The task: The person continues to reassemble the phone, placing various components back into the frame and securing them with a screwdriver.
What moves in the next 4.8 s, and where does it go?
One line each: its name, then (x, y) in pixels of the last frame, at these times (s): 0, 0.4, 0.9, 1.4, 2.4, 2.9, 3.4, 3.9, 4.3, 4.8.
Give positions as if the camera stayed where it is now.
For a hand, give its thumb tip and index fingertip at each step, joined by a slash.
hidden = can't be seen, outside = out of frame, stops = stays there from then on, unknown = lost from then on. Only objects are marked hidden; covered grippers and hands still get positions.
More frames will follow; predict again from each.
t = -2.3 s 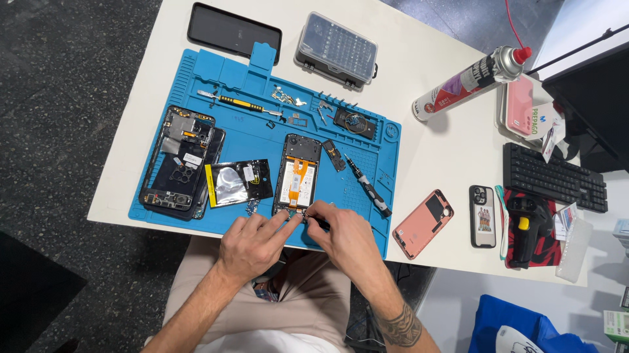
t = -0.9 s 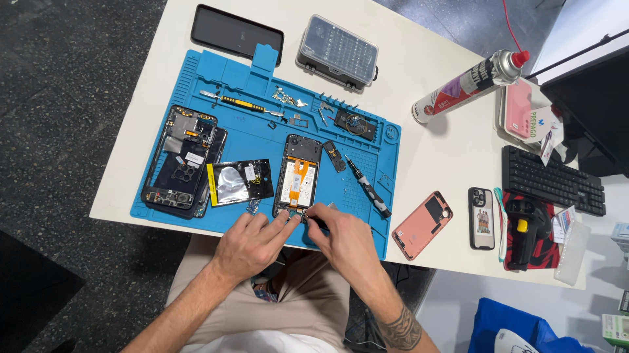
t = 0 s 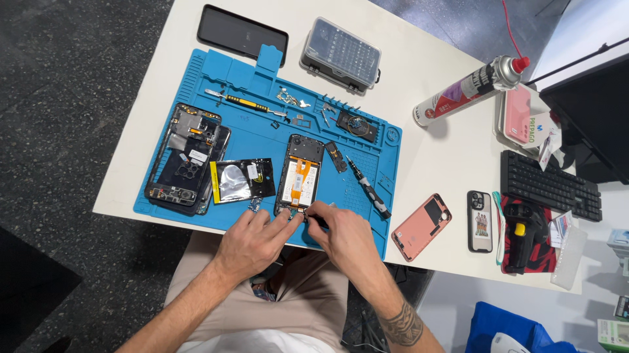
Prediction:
black tweezers: (320, 222) (322, 222) (322, 222) (338, 228) hidden hidden hidden hidden hidden hidden
right hand: (309, 217)/(309, 222) (311, 216)/(308, 221) (313, 218)/(309, 224) (328, 226)/(328, 218) (325, 239)/(312, 214) (313, 232)/(310, 211) (314, 228)/(314, 193) (315, 208)/(316, 178) (313, 199)/(318, 172) (317, 198)/(317, 164)

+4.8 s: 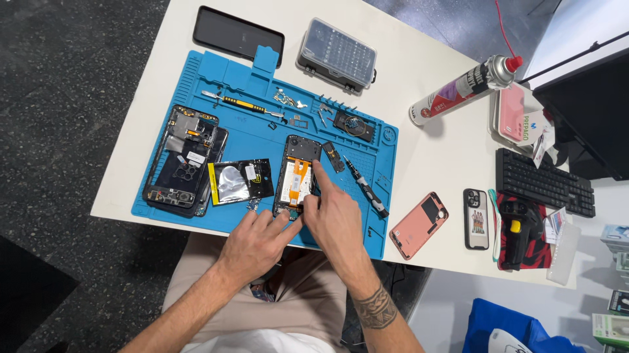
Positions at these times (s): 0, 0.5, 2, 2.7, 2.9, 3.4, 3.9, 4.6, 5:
black tweezers: hidden (332, 195) hidden hidden hidden hidden (332, 239) (320, 227) (326, 228)
right hand: (315, 199)/(315, 164) (329, 199)/(324, 166) (326, 200)/(317, 169) (324, 237)/(309, 203) (320, 247)/(312, 208) (315, 253)/(307, 213) (322, 235)/(323, 231) (306, 223)/(306, 221) (315, 223)/(313, 220)

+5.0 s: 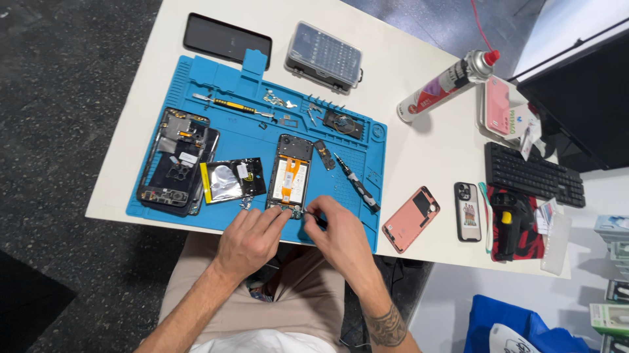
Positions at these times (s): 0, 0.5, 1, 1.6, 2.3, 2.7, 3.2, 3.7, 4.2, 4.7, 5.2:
black tweezers: (319, 222) (315, 230) (327, 222) (330, 207) stops
left hand: (278, 219)/(289, 211) (277, 219)/(283, 207) (277, 220)/(286, 207) (270, 221)/(282, 210) (269, 223)/(285, 208) (267, 225)/(278, 219) (267, 224)/(274, 222) stops
right hand: (308, 217)/(307, 215) (301, 225)/(301, 224) (317, 214)/(320, 216) (318, 224)/(294, 207) (323, 224)/(295, 209) (314, 228)/(287, 212) (309, 226)/(284, 209) (310, 229)/(284, 207) (306, 232)/(290, 211) (302, 231)/(288, 205) (302, 226)/(285, 205)

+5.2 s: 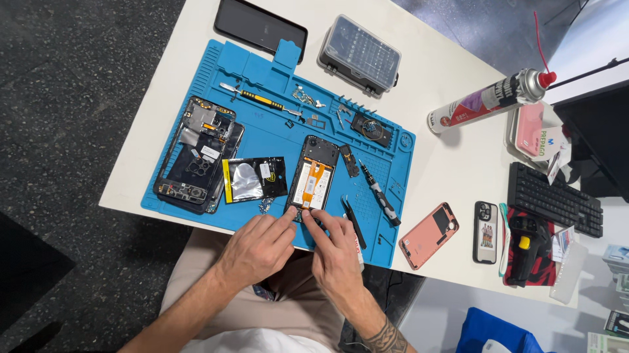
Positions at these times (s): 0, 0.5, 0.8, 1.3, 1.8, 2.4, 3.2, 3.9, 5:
left hand: (289, 234)/(291, 228) (287, 233)/(290, 230) (293, 237)/(306, 217) (289, 234)/(302, 221) (290, 234)/(301, 219) (289, 233)/(299, 221) (291, 231)/(299, 221) (285, 233)/(296, 225) (253, 218)/(258, 203)
right hand: (320, 236)/(305, 213) (320, 239)/(305, 213) (336, 238)/(322, 213) (337, 235)/(311, 215) (335, 240)/(312, 215) (324, 247)/(312, 216) (324, 246)/(311, 216) (335, 241)/(330, 222) (356, 231)/(355, 214)

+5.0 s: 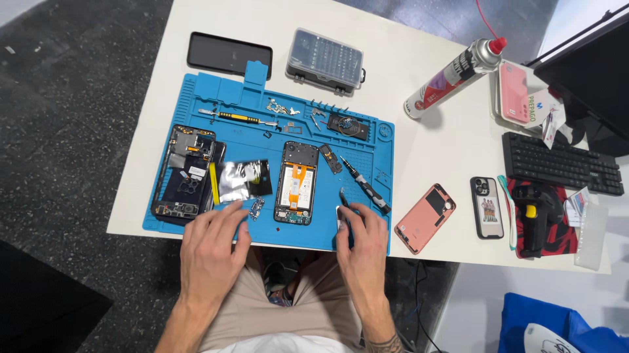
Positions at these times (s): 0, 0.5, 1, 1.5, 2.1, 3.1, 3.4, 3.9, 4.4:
small black phone speaker cover: (330, 159) (333, 153) (327, 196) (293, 258) (310, 285) (299, 262) (295, 228) (293, 218) (292, 218)
left hand: (244, 226)/(247, 212) (242, 241)/(252, 232) (269, 251)/(274, 231) (288, 269)/(288, 257) (280, 308)/(287, 299) (281, 268)/(279, 252) (283, 237)/(284, 217) (280, 226)/(280, 211) (279, 230)/(281, 209)
right hand: (345, 224)/(341, 209) (332, 156)/(339, 160) (336, 198)/(330, 205) (312, 268)/(295, 254) (331, 279)/(336, 283) (314, 275)/(319, 255) (307, 241)/(309, 223) (303, 228)/(308, 212) (304, 239)/(304, 217)

